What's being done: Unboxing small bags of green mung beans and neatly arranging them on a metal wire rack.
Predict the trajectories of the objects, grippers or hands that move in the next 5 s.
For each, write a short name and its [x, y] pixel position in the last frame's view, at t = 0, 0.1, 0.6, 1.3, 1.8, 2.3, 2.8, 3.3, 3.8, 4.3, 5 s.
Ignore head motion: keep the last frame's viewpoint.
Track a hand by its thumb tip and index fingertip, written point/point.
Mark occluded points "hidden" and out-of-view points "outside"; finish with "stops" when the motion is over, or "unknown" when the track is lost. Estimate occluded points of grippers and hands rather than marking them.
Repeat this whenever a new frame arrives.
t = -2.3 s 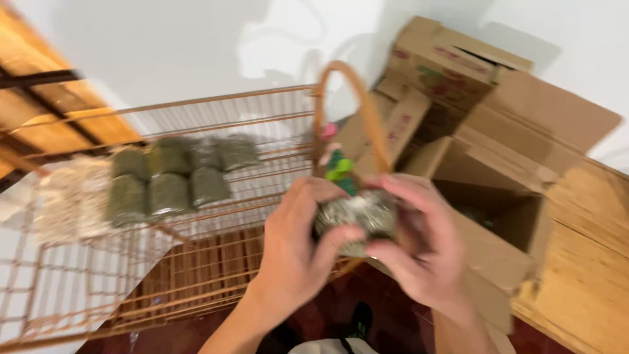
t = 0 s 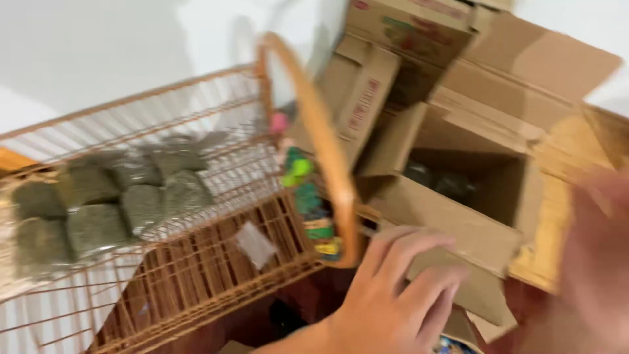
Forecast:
small bag of green mung beans: hidden hidden hidden hidden [447, 171] [435, 164] [438, 163] [450, 181] [495, 219] [305, 269] [171, 163]
left hand: [448, 279]/[454, 266] [472, 252]/[479, 238] [395, 187]/[390, 185] [385, 188]/[382, 185] [468, 170]/[458, 163] [449, 158]/[432, 152] [455, 161]/[439, 155] [461, 152]/[441, 148] [558, 260]/[500, 200] [295, 340]/[261, 236] [115, 199]/[96, 182]

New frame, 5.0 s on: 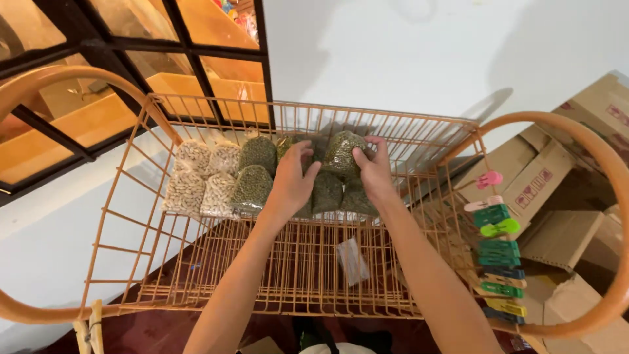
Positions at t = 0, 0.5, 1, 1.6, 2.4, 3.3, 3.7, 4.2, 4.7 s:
small bag of green mung beans: [343, 153] [331, 163] [336, 160] [329, 148] [324, 152] stops
left hand: [318, 164]/[308, 143] [328, 174]/[330, 146] [327, 173]/[331, 147] [357, 168]/[355, 143] outside [553, 283]/[545, 283] [507, 275]/[500, 275] stops
right hand: [355, 149]/[363, 141] [336, 154]/[339, 150] [341, 173]/[343, 162] [381, 184]/[375, 165] outside [551, 296]/[546, 297] [552, 304]/[545, 302] outside [534, 293]/[527, 293]

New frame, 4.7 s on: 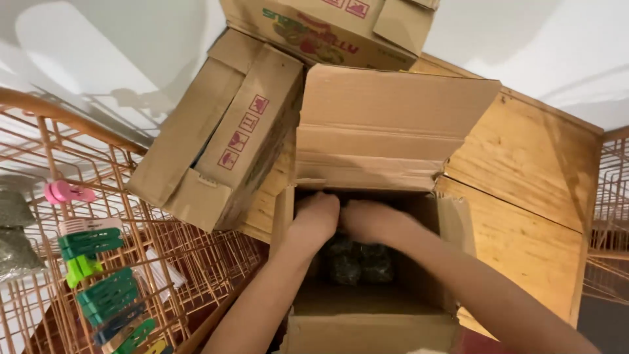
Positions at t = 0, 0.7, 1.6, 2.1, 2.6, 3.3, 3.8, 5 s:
small bag of green mung beans: hidden [351, 234] [370, 235] [371, 252] outside outside outside outside
left hand: [328, 214]/[329, 214] [337, 244]/[334, 220] [380, 231]/[371, 209] [378, 268]/[376, 249] outside outside outside outside
right hand: [352, 229]/[351, 229] [363, 233]/[368, 230] [380, 244]/[392, 197] [388, 268]/[411, 216] outside outside outside [32, 257]/[11, 222]

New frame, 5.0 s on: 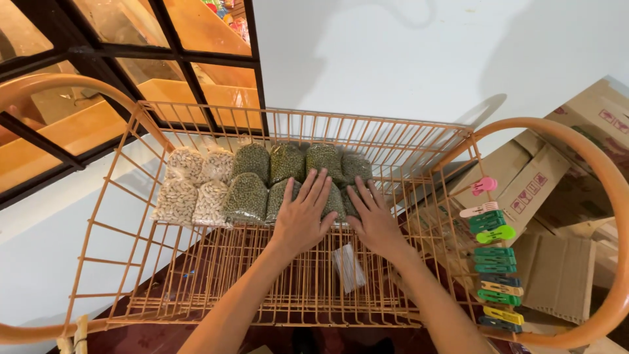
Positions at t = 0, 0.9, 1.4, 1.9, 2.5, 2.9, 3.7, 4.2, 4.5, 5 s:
left hand: [335, 212]/[327, 177] [385, 231]/[376, 187] outside [594, 325]/[588, 319] [550, 320]/[539, 310] [550, 337]/[536, 320] [616, 320]/[582, 301] outside/[609, 320] outside/[624, 311] outside
right hand: [349, 213]/[351, 185] [395, 270]/[401, 231] outside [600, 323]/[587, 313] [523, 316]/[524, 310] [531, 328]/[528, 323] outside outside outside outside

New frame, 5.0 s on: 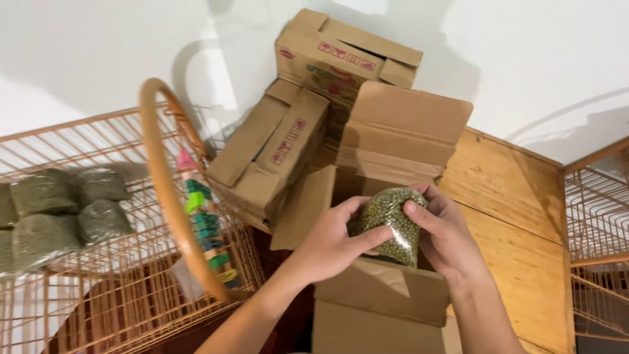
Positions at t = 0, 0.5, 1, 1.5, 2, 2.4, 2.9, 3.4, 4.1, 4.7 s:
small bag of green mung beans: [45, 241] [45, 241] [45, 241] [45, 241] [45, 241] [45, 241] [45, 241] [50, 251] [45, 239] [59, 242]
small bag of green mung beans: [392, 225] [150, 270] [22, 217] [147, 169] [123, 182] [136, 183] [114, 191] stops
left hand: [389, 234]/[382, 208] [169, 293]/[169, 228] [35, 217]/[15, 194] [84, 201]/[72, 181] [102, 191]/[89, 170] [129, 201]/[119, 173] [143, 208]/[134, 175] [86, 234]/[76, 215] [82, 218]/[79, 204] [95, 222]/[86, 205]
right hand: [410, 205]/[407, 196] [238, 221]/[234, 192] [62, 176]/[56, 180] [155, 147]/[151, 156] [146, 159]/[154, 163] [162, 165]/[174, 161] [146, 222]/[146, 212] [109, 266]/[125, 230] [114, 251]/[118, 244] [121, 261]/[119, 256]

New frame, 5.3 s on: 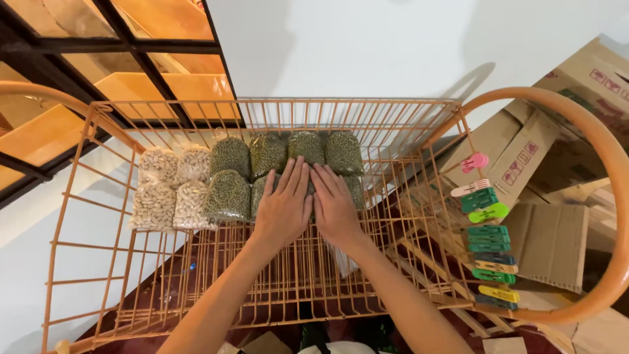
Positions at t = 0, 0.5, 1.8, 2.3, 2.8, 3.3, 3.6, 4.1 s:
small bag of green mung beans: [310, 197] hidden hidden hidden hidden hidden [288, 200] [288, 200]
left hand: [309, 194]/[304, 163] [320, 191]/[317, 155] [517, 307]/[511, 305] [478, 282]/[473, 282] [490, 271]/[484, 269] outside/[609, 291] outside outside
right hand: [317, 193]/[313, 169] [330, 203]/[331, 170] [526, 288]/[515, 281] [469, 280]/[463, 279] [507, 287]/[505, 289] outside outside outside

